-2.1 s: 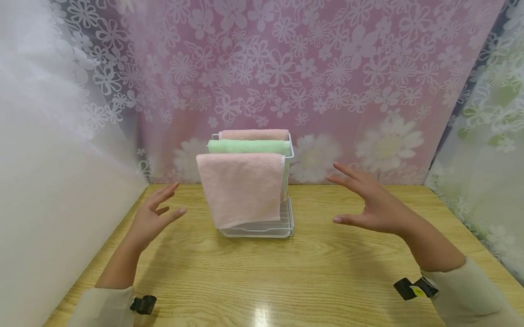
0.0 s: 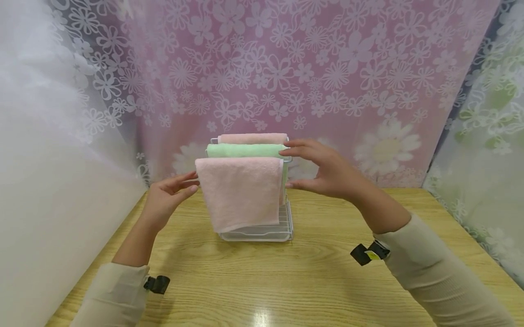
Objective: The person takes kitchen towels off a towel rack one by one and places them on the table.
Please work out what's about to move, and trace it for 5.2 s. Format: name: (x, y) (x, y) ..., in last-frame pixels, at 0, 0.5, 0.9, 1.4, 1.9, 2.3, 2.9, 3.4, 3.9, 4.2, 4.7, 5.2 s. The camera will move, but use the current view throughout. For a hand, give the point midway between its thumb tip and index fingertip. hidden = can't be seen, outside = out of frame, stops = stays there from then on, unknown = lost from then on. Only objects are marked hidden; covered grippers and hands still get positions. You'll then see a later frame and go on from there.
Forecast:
pink kitchen towel: (242, 193) (242, 193) (242, 193) (242, 193) (242, 193) (245, 192) (245, 191) (246, 188) (246, 181) (246, 182) (250, 191) (257, 195)
left hand: (202, 180) (206, 177) (208, 175) (211, 175) (213, 173) (214, 173) (211, 168) stops
right hand: (290, 171) (279, 166) (268, 162) (256, 161) (248, 162) (249, 165) (250, 162) (250, 158) (253, 150) (255, 151) (261, 159) (269, 170)

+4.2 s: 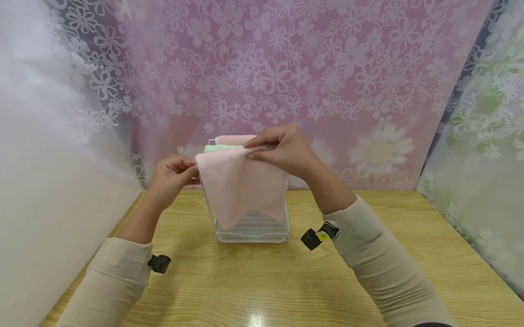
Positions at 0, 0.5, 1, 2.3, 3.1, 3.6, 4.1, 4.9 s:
pink kitchen towel: (243, 183) (247, 192) (254, 196) (260, 199) (264, 202) (265, 205) (267, 213) (292, 236)
right hand: (253, 152) (259, 161) (266, 171) (279, 187) (286, 196) (289, 201) (292, 205) (305, 206)

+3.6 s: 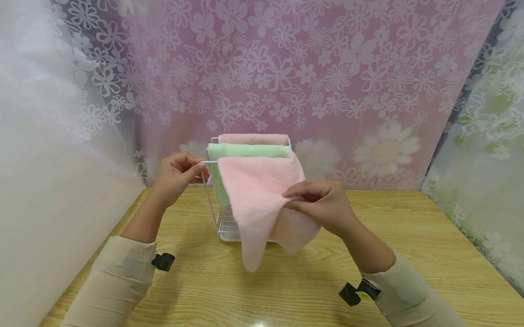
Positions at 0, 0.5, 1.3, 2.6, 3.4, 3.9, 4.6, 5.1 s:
pink kitchen towel: (268, 204) (271, 213) (295, 237) (335, 241) (338, 228) (336, 222) (331, 215) (328, 209)
right hand: (292, 201) (296, 205) (308, 206) (346, 211) (347, 197) (344, 188) (336, 182) (331, 176)

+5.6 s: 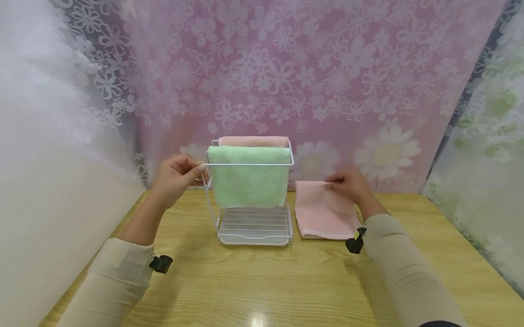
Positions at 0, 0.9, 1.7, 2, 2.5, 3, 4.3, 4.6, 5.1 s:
right hand: (331, 183) (331, 191) (325, 181) (322, 176) (316, 165) (300, 154) (264, 148) (260, 149) (256, 153)

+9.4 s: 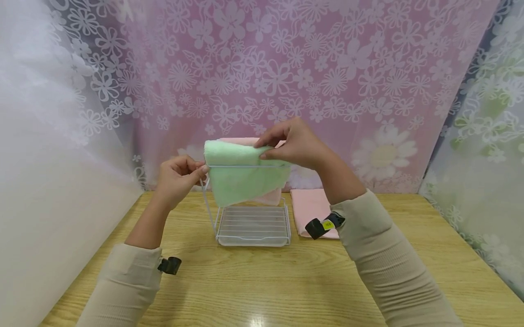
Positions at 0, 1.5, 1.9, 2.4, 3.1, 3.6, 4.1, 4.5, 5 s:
light green kitchen towel: (247, 172) (246, 170) (247, 168) (249, 168) (252, 165) (256, 164) (262, 165) (269, 165) (275, 165)
right hand: (264, 153) (270, 162) (272, 165) (276, 169) (285, 174) (290, 177) (298, 179) (306, 177) (315, 175)

